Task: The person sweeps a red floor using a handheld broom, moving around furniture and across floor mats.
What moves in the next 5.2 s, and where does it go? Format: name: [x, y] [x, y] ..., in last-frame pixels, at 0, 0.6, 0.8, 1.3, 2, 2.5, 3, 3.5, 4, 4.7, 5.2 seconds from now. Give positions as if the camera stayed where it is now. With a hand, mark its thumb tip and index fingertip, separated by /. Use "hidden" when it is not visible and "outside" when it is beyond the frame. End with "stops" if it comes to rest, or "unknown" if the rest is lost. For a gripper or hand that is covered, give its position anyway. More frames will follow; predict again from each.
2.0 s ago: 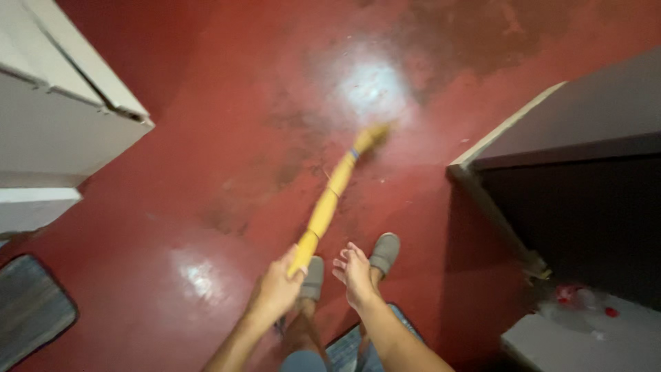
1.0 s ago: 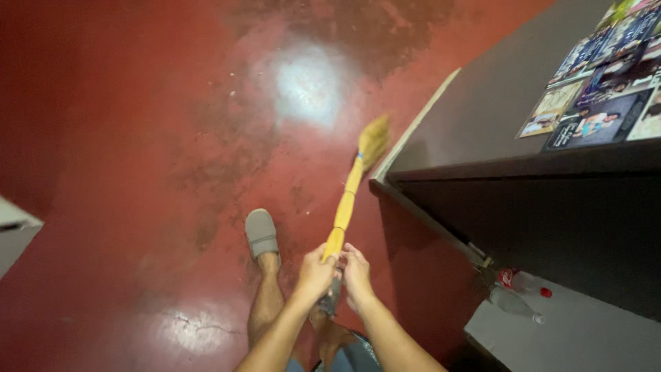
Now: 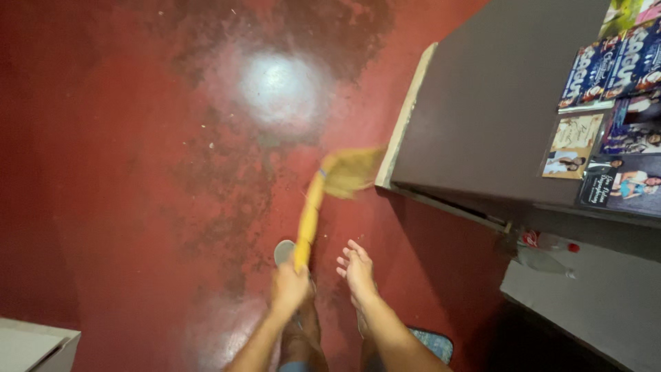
yellow grass broom: [312, 205] [303, 198] [275, 143] [355, 184] [382, 102] [369, 23] [367, 50] [369, 92] [381, 91] [253, 12] [213, 103]
left hand: [304, 264]/[297, 253] [285, 257]/[281, 245] [271, 203]/[259, 187] [338, 233]/[336, 228] [355, 172]/[347, 161] [359, 92]/[349, 83] [359, 102]/[354, 99] [360, 137]/[357, 132] [366, 149]/[358, 136] [272, 100]/[257, 89] [267, 192]/[243, 177]
right hand: [351, 252]/[350, 242] [341, 245]/[341, 234] [343, 236]/[343, 226] [359, 213]/[359, 206] [374, 155]/[371, 150] [380, 149]/[379, 146] [382, 158]/[380, 155] [384, 153]/[381, 152] [389, 142]/[385, 141] [324, 108]/[318, 105] [245, 172]/[243, 176]

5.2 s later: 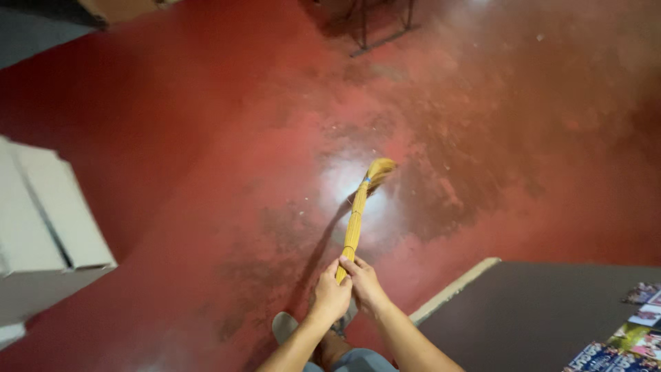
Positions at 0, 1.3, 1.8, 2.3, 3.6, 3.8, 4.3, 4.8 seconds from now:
yellow grass broom: [356, 212] [186, 332] [281, 265] [260, 254] [315, 261] [353, 218] [331, 255] [375, 210]
left hand: [351, 277]/[341, 258] [239, 362]/[236, 355] [265, 325]/[262, 321] [299, 290]/[290, 286] [316, 286]/[308, 281] [327, 279]/[321, 274] [344, 267]/[338, 261] [355, 263]/[349, 258]
right hand: [344, 256]/[338, 257] [249, 361]/[250, 357] [320, 287]/[318, 285] [318, 288]/[318, 280] [364, 277]/[366, 283] [387, 240]/[387, 237] [391, 285]/[391, 276] [426, 252]/[424, 241]

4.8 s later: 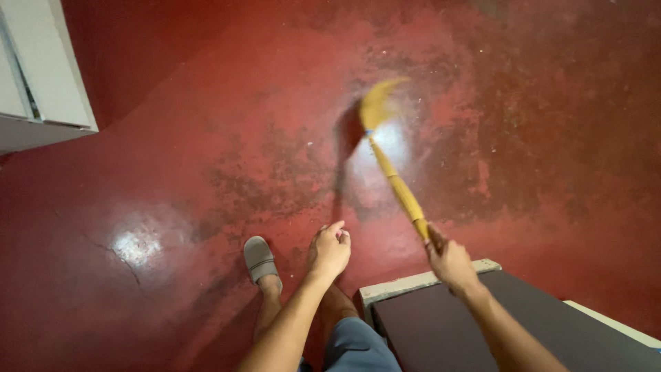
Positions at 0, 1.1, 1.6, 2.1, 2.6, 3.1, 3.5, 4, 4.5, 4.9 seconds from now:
yellow grass broom: [393, 177] [381, 195] [277, 166] [119, 195] [200, 116] [199, 144] [243, 84] [289, 119] [267, 89] [348, 74]
left hand: [346, 232]/[341, 222] [343, 229]/[339, 218] [276, 216]/[274, 205] [154, 218]/[157, 215] [127, 176]/[132, 168] [152, 161]/[157, 154] [190, 141]/[194, 136] [222, 128]/[226, 121] [250, 117]/[251, 112] [244, 111]/[246, 106]
right hand: [432, 248]/[434, 233] [416, 249]/[416, 238] [333, 241]/[340, 230] [192, 229]/[192, 212] [225, 171]/[229, 159] [236, 190]/[246, 183] [276, 160]/[285, 148] [323, 148]/[330, 154] [319, 148]/[326, 143] [372, 132]/[379, 138]

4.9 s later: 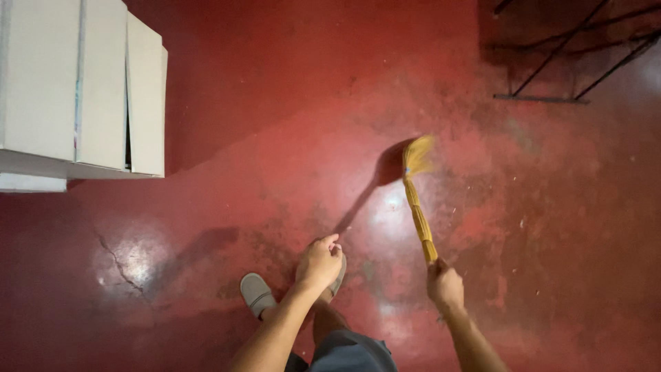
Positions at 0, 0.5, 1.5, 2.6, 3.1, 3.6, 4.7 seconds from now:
yellow grass broom: [415, 206] [252, 190] [191, 157] [212, 156] [221, 148] [302, 136] [301, 176]
left hand: [339, 244]/[337, 234] [280, 232]/[280, 225] [170, 196]/[173, 191] [174, 177]/[176, 173] [219, 174]/[221, 170] [254, 180]/[255, 174] [318, 196]/[318, 190]
right hand: [430, 264]/[434, 267] [313, 256]/[319, 241] [227, 219]/[234, 207] [243, 190]/[244, 189] [258, 203]/[263, 196] [320, 199]/[327, 192] [337, 240]/[342, 230]

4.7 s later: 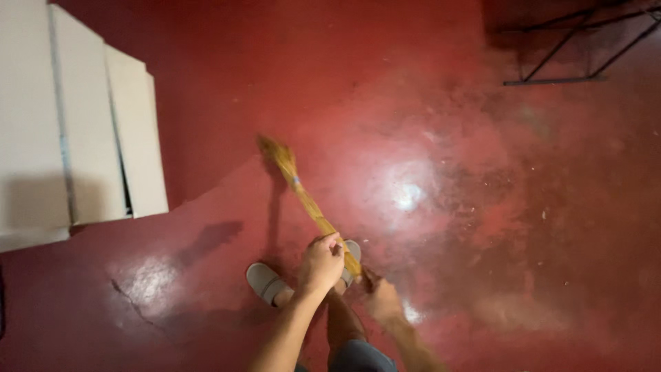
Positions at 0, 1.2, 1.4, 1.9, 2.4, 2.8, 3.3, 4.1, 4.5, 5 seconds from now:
yellow grass broom: [315, 213] [418, 181] [346, 160] [178, 128] [201, 122] [179, 97] [299, 110] [385, 106] [365, 132] [386, 114]
left hand: [339, 244]/[338, 235] [370, 226]/[366, 217] [341, 212]/[333, 198] [220, 190]/[213, 178] [156, 155]/[156, 151] [180, 135]/[181, 131] [229, 135]/[227, 130] [318, 139]/[316, 133] [356, 132]/[353, 128] [369, 134]/[366, 130]
right hand: [362, 281]/[365, 267] [435, 267]/[441, 256] [384, 249]/[388, 238] [231, 194]/[238, 183] [232, 161]/[235, 162] [212, 171]/[224, 158] [312, 166]/[315, 165] [387, 166]/[394, 164] [383, 193]/[383, 192] [399, 186]/[407, 179]

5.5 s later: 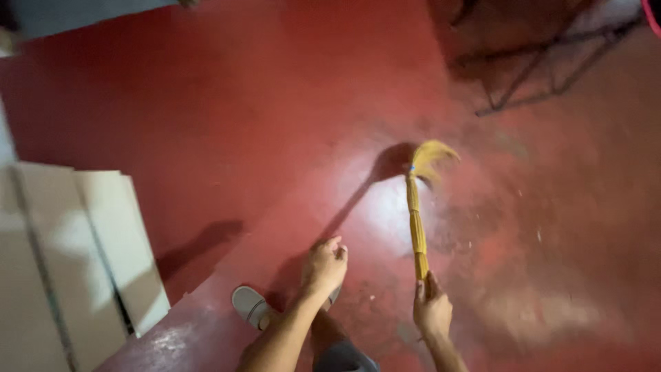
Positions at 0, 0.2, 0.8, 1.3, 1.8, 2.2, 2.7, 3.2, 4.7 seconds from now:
yellow grass broom: [414, 210] [348, 184] [112, 167] [157, 165] [144, 167] [258, 147] [269, 173] [261, 134] outside
left hand: [342, 246]/[337, 237] [320, 236]/[314, 226] [160, 217]/[155, 212] [116, 202]/[117, 198] [135, 191]/[136, 186] [160, 193]/[159, 187] [203, 195]/[202, 188] [218, 185]/[216, 178] outside
right hand: [420, 283]/[430, 274] [374, 270]/[384, 254] [178, 220]/[189, 205] [194, 197]/[200, 194] [190, 221]/[200, 212] [270, 200]/[277, 205] [293, 228]/[297, 225] [290, 210]/[298, 201] [28, 156]/[40, 161]

